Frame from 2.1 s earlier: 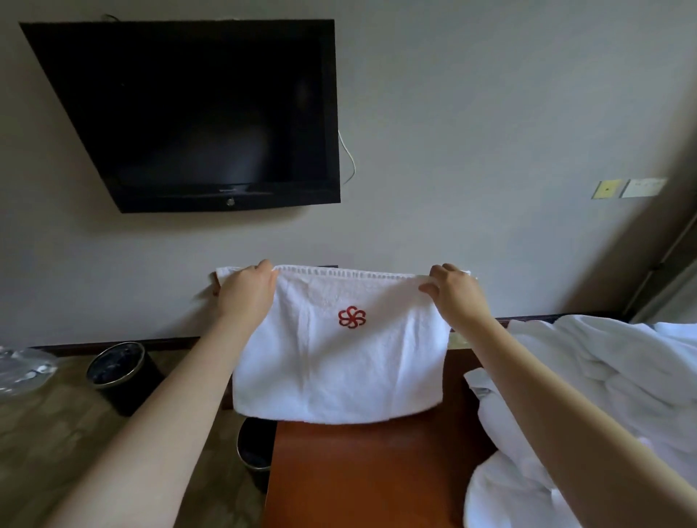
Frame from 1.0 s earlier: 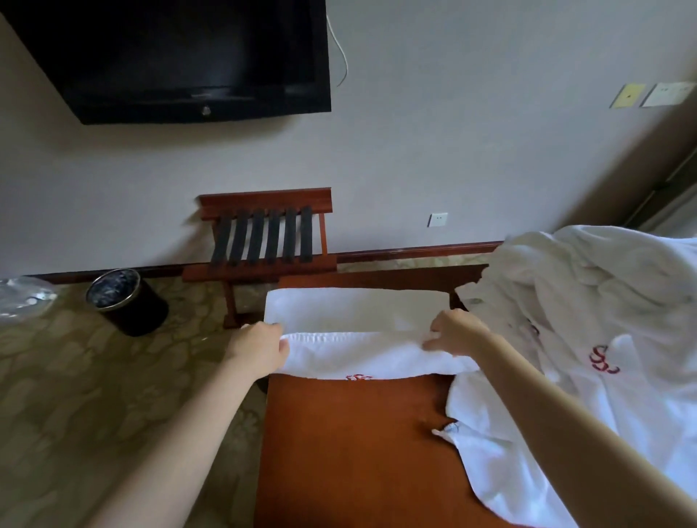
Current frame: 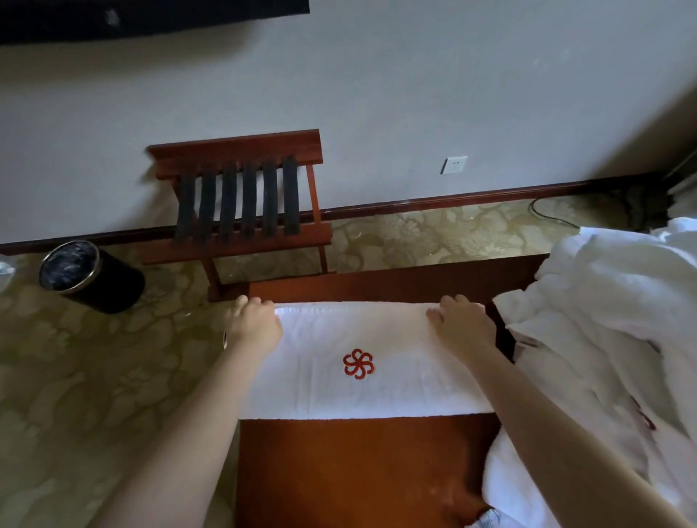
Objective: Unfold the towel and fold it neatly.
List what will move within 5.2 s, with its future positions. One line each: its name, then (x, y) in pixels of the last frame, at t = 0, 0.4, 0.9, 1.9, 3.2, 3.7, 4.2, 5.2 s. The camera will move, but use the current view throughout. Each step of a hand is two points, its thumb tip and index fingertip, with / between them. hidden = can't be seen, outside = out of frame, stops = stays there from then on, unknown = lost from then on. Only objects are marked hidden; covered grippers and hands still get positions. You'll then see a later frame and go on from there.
white towel with red flower logo: (358, 361) (357, 351) (357, 348) (359, 348) (360, 357) (362, 379) outside hidden
left hand: (269, 312)/(268, 310) (262, 297)/(266, 301) (287, 306)/(294, 286) (276, 337)/(254, 308) (271, 347)/(273, 315) (242, 369)/(239, 319) outside unknown
right hand: (434, 303)/(443, 308) (438, 293)/(447, 304) (418, 309)/(426, 290) (351, 339)/(348, 309) (449, 356)/(451, 319) (475, 365)/(482, 319) unknown

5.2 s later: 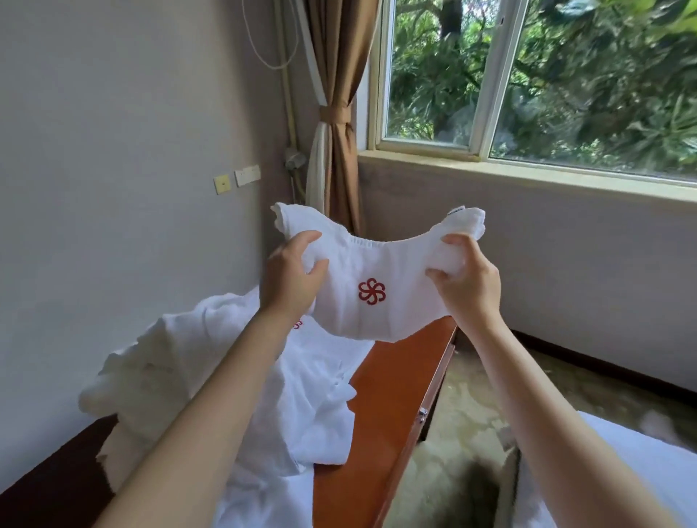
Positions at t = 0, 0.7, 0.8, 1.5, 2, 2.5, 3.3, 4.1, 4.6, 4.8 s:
white towel with red flower logo: (372, 290) (403, 262) (393, 253) (343, 252) (352, 266) (352, 269) (356, 262) (337, 284) stops
left hand: (322, 257)/(317, 233) (370, 235)/(367, 223) (360, 227)/(357, 216) (317, 216)/(318, 209) (331, 229)/(335, 224) (332, 234)/(337, 229) (325, 224)/(333, 200) (292, 253)/(285, 242) (276, 269)/(274, 272) (280, 269)/(276, 268)
right hand: (433, 267)/(443, 238) (437, 238)/(431, 227) (428, 234)/(420, 223) (374, 264)/(372, 264) (387, 301)/(385, 293) (391, 300)/(386, 295) (342, 234)/(336, 214) (312, 250)/(313, 248) (303, 257)/(310, 257) (307, 255)/(310, 249)

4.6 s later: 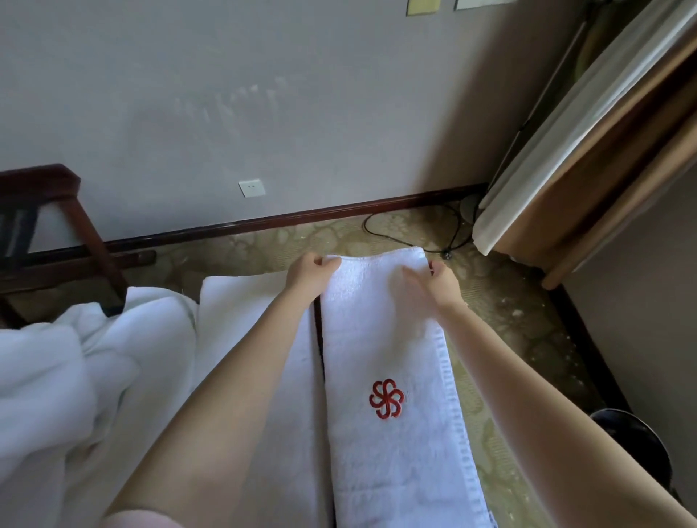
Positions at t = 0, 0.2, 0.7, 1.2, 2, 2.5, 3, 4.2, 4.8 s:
white towel with red flower logo: (388, 397) (389, 398) (390, 396) (388, 398) (389, 391) (388, 394) (387, 395) (381, 384) (381, 384)
left hand: (337, 260)/(322, 270) (337, 269)/(327, 268) (341, 268)/(319, 272) (338, 264)/(317, 271) (354, 389)/(323, 380) (364, 483)/(335, 446) (370, 509)/(327, 471) outside outside
right hand: (402, 267)/(418, 271) (408, 274)/(417, 270) (410, 257)/(425, 264) (407, 271)/(424, 264) (441, 384)/(465, 365) (446, 466)/(471, 427) (462, 511)/(497, 475) outside/(295, 512) outside

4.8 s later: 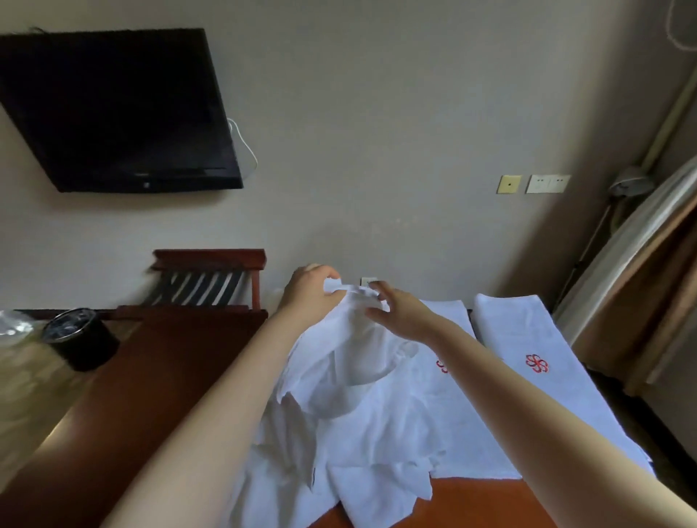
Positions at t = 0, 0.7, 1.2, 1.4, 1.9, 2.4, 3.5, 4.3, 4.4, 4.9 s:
white towel with red flower logo: (346, 348) (326, 347) (245, 244) (205, 229) (67, 233) (56, 294) (94, 385) (123, 418) (120, 407) (114, 378)
left hand: (339, 291)/(335, 280) (325, 280)/(312, 289) (228, 133)/(223, 158) (173, 118)/(176, 145) (55, 146)/(53, 166) (69, 230)/(65, 243) (147, 309)/(157, 307) (136, 350)/(154, 338) (141, 344)/(162, 325) (146, 304)/(148, 309)
right hand: (362, 309)/(369, 285) (363, 290)/(370, 294) (295, 196)/(293, 200) (255, 125)/(255, 136) (118, 142)/(115, 154) (113, 231)/(104, 240) (155, 359)/(140, 361) (157, 363)/(166, 361) (157, 353)/(151, 347) (142, 340)/(146, 348)

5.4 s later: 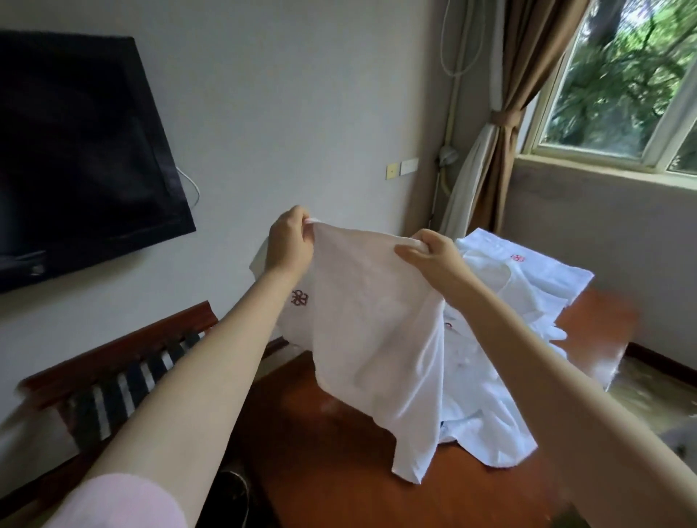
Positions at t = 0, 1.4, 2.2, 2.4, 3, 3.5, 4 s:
white towel with red flower logo: (370, 321) (350, 433) (343, 441) (340, 443) (349, 408) (332, 388) (345, 457)
left hand: (304, 221)/(303, 229) (367, 460)/(353, 451) (276, 517)/(288, 472) (271, 495)/(288, 470) (281, 379)/(291, 377) (260, 267)/(268, 262) (340, 322)/(343, 321)
right hand: (394, 247)/(407, 255) (412, 429)/(420, 425) outside/(415, 524) outside (438, 424)/(434, 421) (418, 341)/(425, 361) (442, 419)/(446, 425)

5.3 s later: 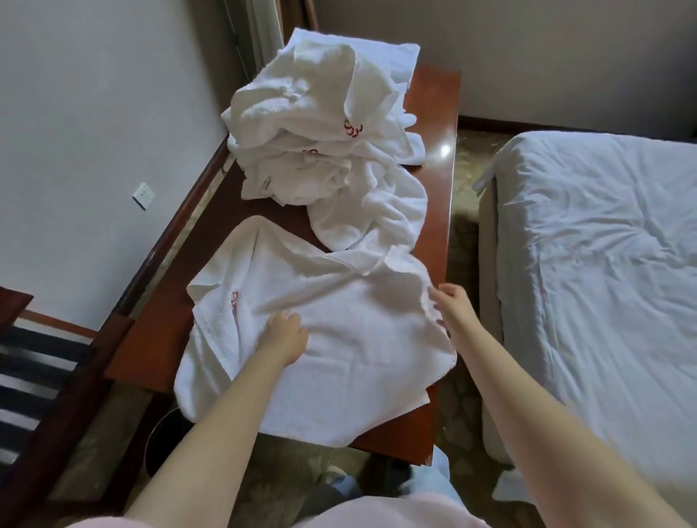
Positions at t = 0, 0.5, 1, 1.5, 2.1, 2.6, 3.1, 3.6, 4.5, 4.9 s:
white towel with red flower logo: (321, 337) (317, 337) (313, 337) (325, 347) (303, 358) (294, 351) (250, 325) (206, 321) (249, 330) (289, 343)
left hand: (300, 326)/(294, 328) (338, 344)/(319, 325) (340, 350)/(320, 325) (311, 340)/(300, 335) (245, 339)/(203, 334) (200, 331)/(198, 332) (151, 320)/(145, 323) (20, 289)/outside (164, 297)/(139, 306) (284, 354)/(275, 352)
right hand: (423, 289)/(438, 289) (415, 352)/(441, 351) (402, 392)/(408, 368) (401, 348)/(411, 351) (241, 293)/(253, 292) (196, 307)/(203, 304) (157, 216)/(157, 212) (146, 209)/(153, 206) (216, 213)/(225, 211) (321, 267)/(326, 265)

